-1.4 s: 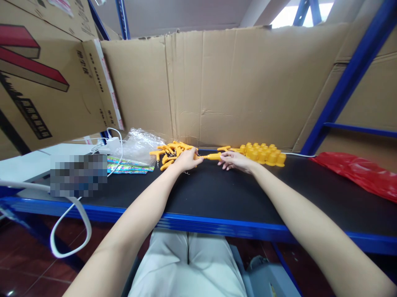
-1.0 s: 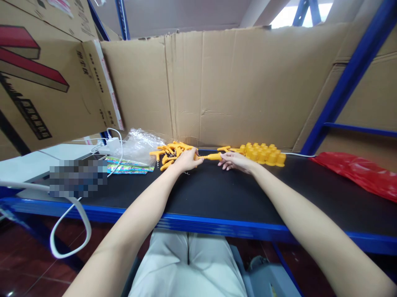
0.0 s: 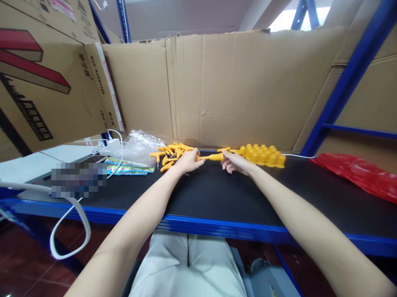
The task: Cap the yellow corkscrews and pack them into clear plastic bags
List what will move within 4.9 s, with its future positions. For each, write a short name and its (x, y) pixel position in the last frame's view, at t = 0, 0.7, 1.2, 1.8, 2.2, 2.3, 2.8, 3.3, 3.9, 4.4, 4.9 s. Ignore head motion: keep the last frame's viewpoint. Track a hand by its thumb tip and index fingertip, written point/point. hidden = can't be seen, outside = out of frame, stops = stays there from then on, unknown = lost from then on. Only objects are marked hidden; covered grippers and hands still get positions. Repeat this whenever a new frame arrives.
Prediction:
yellow T-handle corkscrew: (200, 158) (200, 158) (201, 158) (227, 137) (222, 149) stops
yellow corkscrew cap: (216, 157) (216, 157) (216, 158) (239, 144) (227, 155) (227, 156) (226, 155) (227, 157) hidden hidden hidden
yellow T-handle corkscrew: hidden hidden hidden hidden hidden hidden hidden (177, 169) (179, 172) (197, 169) (199, 168)
yellow corkscrew cap: hidden hidden hidden hidden hidden hidden hidden (251, 159) (222, 164) (218, 161) (219, 164)
left hand: (204, 161)/(200, 156) (204, 161)/(200, 156) (204, 161)/(200, 156) (205, 161)/(203, 150) (204, 162)/(203, 152) (204, 162)/(204, 153) (198, 162)/(199, 161) (174, 173)/(181, 167) (187, 167)/(186, 166) (204, 168)/(201, 169) (203, 169)/(200, 170)
right hand: (222, 150)/(222, 162) (221, 154)/(219, 158) (220, 154)/(218, 158) (236, 146)/(242, 144) (225, 158)/(227, 153) (225, 159)/(227, 154) (225, 157)/(227, 150) (254, 160)/(252, 158) (223, 160)/(222, 156) (221, 165)/(217, 160) (225, 165)/(219, 162)

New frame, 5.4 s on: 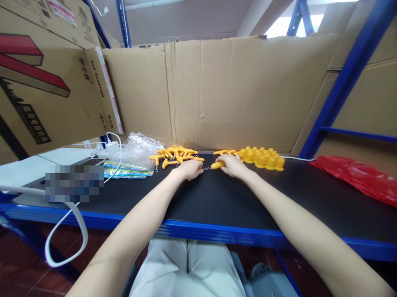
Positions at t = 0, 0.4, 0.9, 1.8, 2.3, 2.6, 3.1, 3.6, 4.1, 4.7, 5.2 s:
yellow T-handle corkscrew: (198, 170) (200, 160) stops
yellow corkscrew cap: (217, 165) (213, 160) stops
left hand: (203, 171)/(200, 172) (204, 161)/(203, 161) (198, 160)/(198, 154) (195, 164)/(193, 158) (196, 163)/(195, 157) (195, 163)/(195, 157) (197, 162)/(195, 156) (199, 163)/(196, 157) stops
right hand: (222, 167)/(216, 163) (212, 165)/(208, 158) (214, 162)/(211, 156) (216, 157)/(216, 159) (216, 155)/(218, 164) (219, 152)/(216, 165) (218, 154)/(217, 166) (219, 158)/(219, 162) (218, 162)/(217, 159) (219, 156)/(216, 160) (220, 156)/(217, 161)

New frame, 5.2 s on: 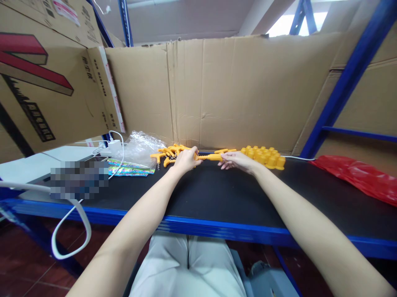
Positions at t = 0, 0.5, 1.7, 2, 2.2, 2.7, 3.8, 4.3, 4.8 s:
yellow T-handle corkscrew: (200, 157) (200, 156) (217, 151) stops
yellow T-handle corkscrew: hidden hidden (198, 158) (198, 159) (199, 163) (202, 157) (200, 169) (201, 165) (199, 161)
yellow corkscrew cap: hidden hidden hidden hidden (253, 160) (239, 167) (217, 168) (217, 164) (214, 160)
left hand: (202, 161)/(198, 155) (204, 162)/(199, 150) (191, 167)/(199, 166) (201, 166)/(202, 165) (206, 164)/(206, 163) (210, 156)/(205, 163) (197, 167)/(199, 161) (199, 169)/(201, 165) (196, 164)/(198, 159)
right hand: (221, 155)/(218, 159) (221, 153)/(218, 155) (220, 160)/(220, 153) (250, 155)/(248, 143) (253, 161)/(246, 155) (238, 169)/(238, 166) (219, 173)/(217, 168) (219, 168)/(215, 162) (219, 163)/(217, 159)

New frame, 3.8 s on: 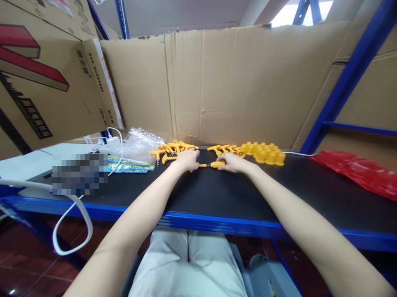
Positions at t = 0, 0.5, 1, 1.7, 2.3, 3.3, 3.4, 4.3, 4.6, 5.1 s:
yellow T-handle corkscrew: (200, 165) (201, 161) (199, 157) (200, 155) (201, 155) (200, 153) (201, 153) (212, 146) (210, 147) (208, 148)
yellow corkscrew cap: (217, 164) (217, 160) (214, 156) (216, 155) (217, 155) (215, 153) (215, 153) (219, 150) (214, 154) (214, 154)
left hand: (197, 163)/(199, 158) (198, 165)/(201, 161) (196, 160)/(197, 155) (198, 158)/(199, 153) (199, 158)/(200, 152) (202, 154)/(198, 152) (200, 151)/(198, 153) (201, 150)/(198, 142) (200, 150)/(198, 146) (189, 158)/(190, 153)
right hand: (219, 169)/(217, 164) (218, 164)/(214, 159) (219, 159)/(217, 156) (220, 148)/(220, 162) (220, 149)/(221, 159) (220, 155)/(218, 152) (220, 155)/(218, 152) (219, 154)/(218, 148) (217, 155)/(213, 152) (221, 157)/(224, 149)

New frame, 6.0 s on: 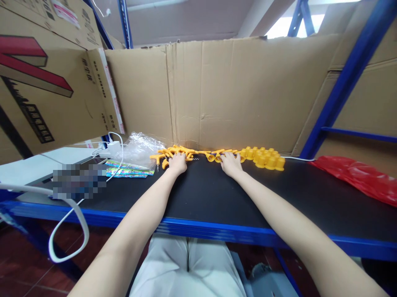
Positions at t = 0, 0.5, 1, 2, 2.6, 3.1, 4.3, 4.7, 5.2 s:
yellow T-handle corkscrew: hidden (187, 157) (186, 153) (189, 151) (198, 156) stops
yellow corkscrew cap: hidden hidden hidden (259, 161) (226, 161) (220, 161) (214, 158) stops
left hand: (185, 162)/(186, 157) (186, 160)/(185, 158) (185, 157)/(184, 156) (188, 152)/(188, 153) (196, 159)/(196, 156) (198, 161)/(197, 158) (196, 162)/(197, 157) (202, 162)/(198, 156) (200, 161)/(198, 156)
right hand: (223, 161)/(220, 159) (210, 160)/(207, 157) (208, 159)/(207, 157) (259, 160)/(260, 157) (228, 167)/(227, 161) (221, 166)/(219, 160) (216, 161)/(214, 159) (219, 152)/(215, 162) (219, 159)/(217, 156)

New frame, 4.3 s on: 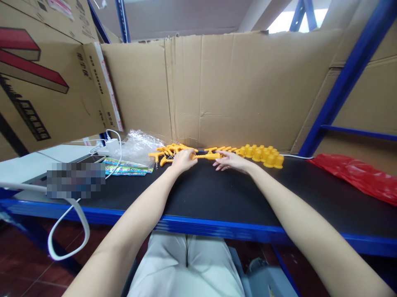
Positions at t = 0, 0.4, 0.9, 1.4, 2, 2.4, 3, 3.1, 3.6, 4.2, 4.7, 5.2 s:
left hand: (195, 160)/(196, 155) (201, 160)/(197, 154) (199, 159)/(197, 154) (199, 157)/(197, 155) (200, 153)/(196, 155) (199, 152)/(195, 155) (198, 151)/(195, 155) (198, 150)/(195, 155) stops
right hand: (215, 159)/(213, 157) (218, 150)/(214, 160) (218, 156)/(216, 154) (218, 157)/(216, 153) (217, 155)/(216, 156) (216, 156)/(218, 160) (215, 156)/(216, 154) (215, 155)/(216, 156) (216, 146)/(217, 159) (214, 148)/(214, 159) (218, 146)/(217, 161) (215, 149)/(211, 156)

